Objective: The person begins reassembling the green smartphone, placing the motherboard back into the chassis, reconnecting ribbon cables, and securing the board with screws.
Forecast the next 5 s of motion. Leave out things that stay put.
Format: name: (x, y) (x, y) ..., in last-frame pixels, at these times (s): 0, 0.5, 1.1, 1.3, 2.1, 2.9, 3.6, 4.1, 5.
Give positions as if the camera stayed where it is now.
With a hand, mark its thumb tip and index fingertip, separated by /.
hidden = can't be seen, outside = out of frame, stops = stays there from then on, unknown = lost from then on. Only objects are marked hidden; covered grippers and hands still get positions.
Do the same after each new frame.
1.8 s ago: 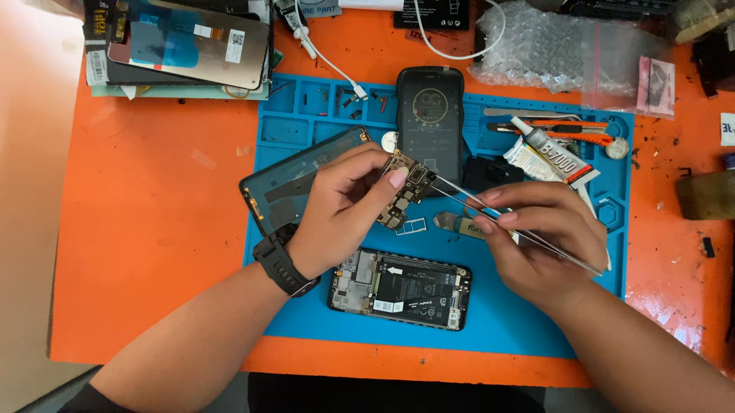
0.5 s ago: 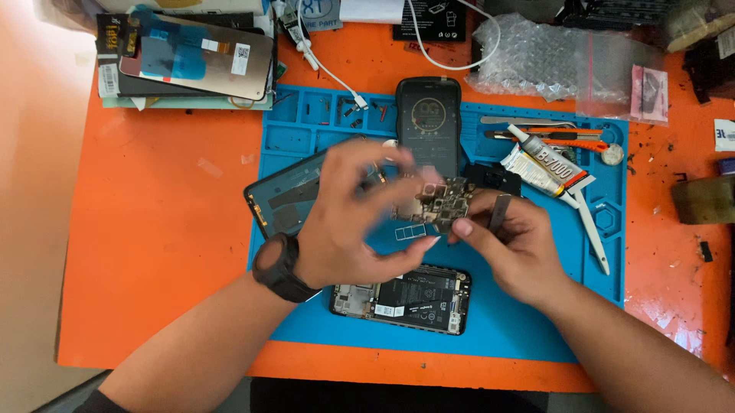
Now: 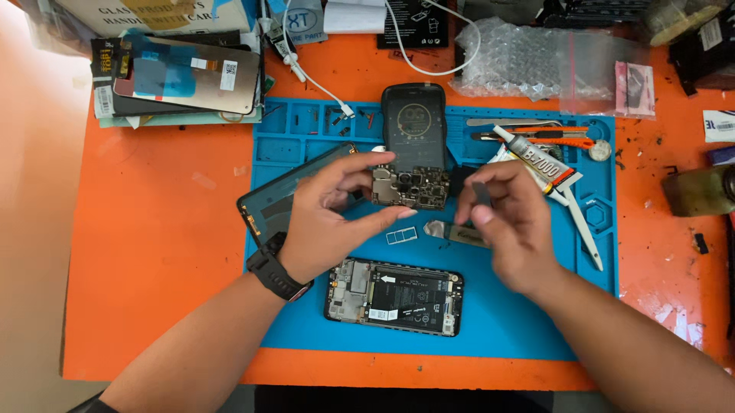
smartphone motherboard: (410, 187) (379, 161) (392, 168) (394, 169) (452, 219) (407, 321) (444, 239) (488, 196) (428, 232)
open smartphone chassis with battery: (394, 297) (394, 297) (394, 297) (394, 297) (394, 297) (407, 301) (412, 229) (402, 256) (410, 268)
metal tweezers: (481, 198) (409, 204) (489, 158) (497, 204) hidden (567, 272) stops
left hand: (405, 215)/(387, 157) (383, 188)/(347, 128) (395, 196)/(364, 135) (396, 196)/(370, 137) (432, 266)/(426, 178) (362, 328)/(380, 268) (415, 219)/(414, 179) (427, 255)/(411, 198) (442, 280)/(427, 211)
right hand: (477, 207)/(473, 186) (428, 217)/(421, 200) (482, 179)/(489, 155) (502, 228)/(505, 206) (464, 222)/(462, 205) (420, 321)/(419, 322) (460, 256)/(460, 245) (497, 217)/(527, 195) (445, 249)/(451, 222)

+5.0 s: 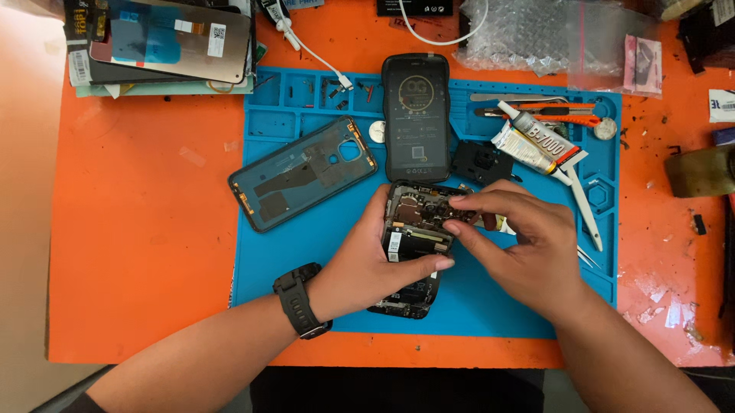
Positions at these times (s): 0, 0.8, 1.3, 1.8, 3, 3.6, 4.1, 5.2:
smartphone motherboard: (431, 210) (427, 212) (414, 202) (399, 191) (405, 197) (413, 204) (417, 207) (424, 208)
open smartphone chassis with battery: (411, 248) (414, 251) (410, 244) (399, 232) (401, 236) (405, 239) (409, 242) (414, 245)
metal tweezers: (580, 254) (580, 254) (580, 254) (548, 220) (568, 189) (548, 208) (530, 176) (485, 217)
left hand: (445, 259)/(429, 189) (449, 265)/(432, 190) (420, 221)/(422, 181) (402, 205)/(404, 166) (418, 219)/(414, 172) (426, 227)/(417, 177) (430, 233)/(421, 182) (398, 206)/(420, 174)
right hand: (447, 228)/(454, 200) (445, 226)/(452, 198) (487, 201)/(495, 190) (529, 214)/(528, 215) (527, 203)/(552, 178) (510, 213)/(531, 200) (504, 191)/(520, 174) (445, 221)/(453, 186)

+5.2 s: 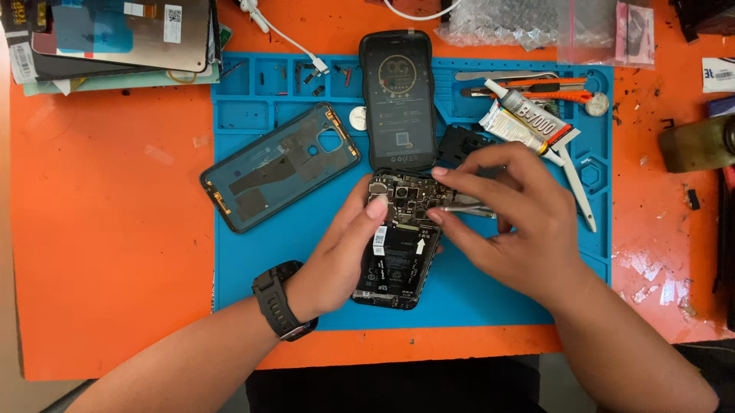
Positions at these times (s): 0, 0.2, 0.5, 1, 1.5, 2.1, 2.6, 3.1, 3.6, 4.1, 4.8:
metal tweezers: (473, 209) (470, 215) (472, 206) (469, 216) (464, 215) (481, 224) (481, 216) (486, 213) (488, 210) (488, 213) (496, 216)
left hand: (380, 200)/(404, 162) (368, 192)/(371, 168) (380, 198)/(369, 170) (375, 196)/(373, 168) (377, 194)/(389, 161) (387, 199)/(390, 159) (373, 189)/(418, 176) (372, 184)/(420, 180) (425, 236)/(415, 178) (433, 257)/(415, 181) (423, 235)/(415, 174)
right hand: (432, 211)/(439, 174) (437, 208)/(436, 183) (436, 200)/(432, 174) (445, 196)/(440, 167) (437, 218)/(432, 194) (442, 218)/(448, 179) (447, 203)/(443, 189) (450, 201)/(441, 188) (456, 203)/(444, 186) (455, 205)/(446, 188) (450, 207)/(442, 194)

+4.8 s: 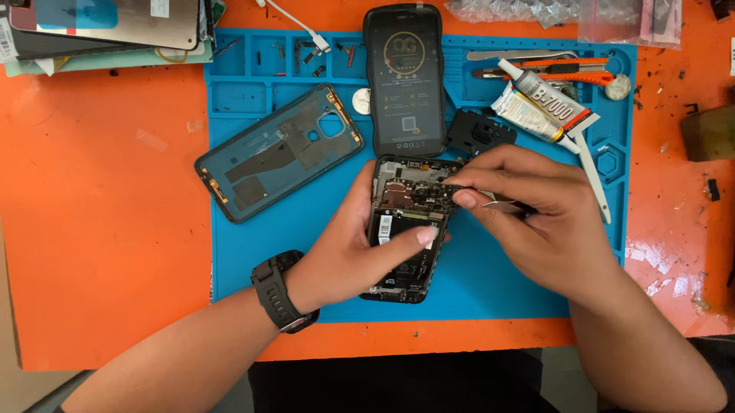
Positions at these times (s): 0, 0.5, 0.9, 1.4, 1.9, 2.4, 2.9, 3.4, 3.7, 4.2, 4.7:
smartphone motherboard: (420, 195) (418, 191) (420, 189) (421, 190) (431, 193) (429, 199) (418, 195) (407, 196) (408, 194) (405, 194) (412, 196)
open smartphone chassis with battery: (407, 232) (406, 231) (408, 232) (409, 233) (420, 234) (424, 234) (415, 234) stops
metal tweezers: (508, 206) (505, 206) (500, 208) (506, 206) (514, 197) (524, 208) (667, 201) (620, 205) (509, 222) (511, 218) (515, 194)
left hand: (429, 227)/(421, 161) (439, 251)/(420, 172) (440, 255)/(424, 171) (428, 233)/(417, 160) (423, 259)/(423, 161) (436, 265)/(435, 168) (410, 203)/(426, 168) (415, 209)/(411, 183) (417, 219)/(413, 181) (396, 196)/(405, 181) (399, 196)/(414, 181)
right hand: (459, 197)/(450, 183) (459, 195)/(449, 179) (460, 192)/(449, 173) (461, 194)/(448, 176) (471, 188)/(457, 175) (465, 190)/(461, 173) (675, 156)/(592, 147) (593, 160)/(548, 173) (451, 200)/(460, 201) (458, 207)/(468, 214) (452, 201)/(456, 165)

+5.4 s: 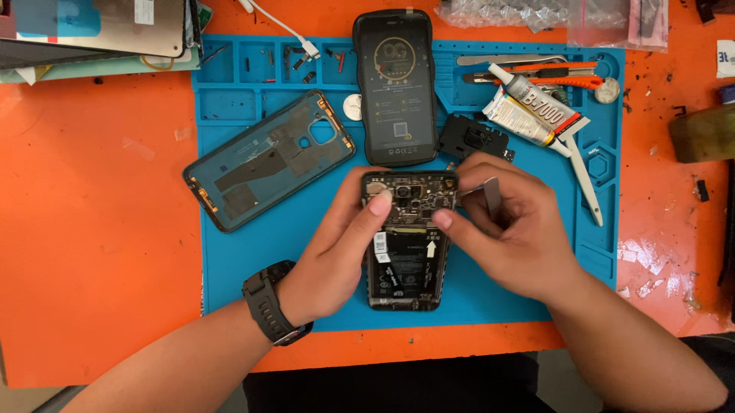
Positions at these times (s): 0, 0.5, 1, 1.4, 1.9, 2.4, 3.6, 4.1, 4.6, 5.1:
smartphone motherboard: (409, 201) (416, 204) (419, 228) (410, 274) (416, 270) stops
open smartphone chassis with battery: (405, 241) (405, 244) (392, 258) (358, 279) (365, 271) stops
metal tweezers: (488, 194) (503, 191) (486, 202) (519, 174) (520, 234) (498, 216) stops
left hand: (381, 201)/(405, 172) (390, 203)/(402, 198) (415, 216)/(437, 202) (385, 319)/(409, 244) (388, 316)/(417, 244) (393, 308)/(409, 256) (378, 314)/(384, 258) stops
right hand: (438, 211)/(460, 204) (455, 207)/(443, 178) (443, 213)/(435, 208) (492, 208)/(494, 184) (501, 227)/(496, 207) (454, 279)/(430, 255) (434, 273)/(405, 251) (432, 273)/(406, 256) stops

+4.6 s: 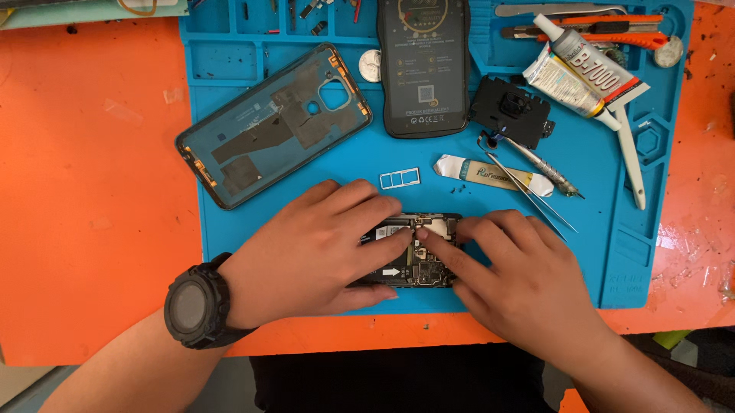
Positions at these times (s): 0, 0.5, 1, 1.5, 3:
right hand: (453, 263)/(424, 233) (451, 258)/(429, 236) (456, 257)/(435, 239) (449, 314)/(423, 280) (456, 279)/(423, 245)

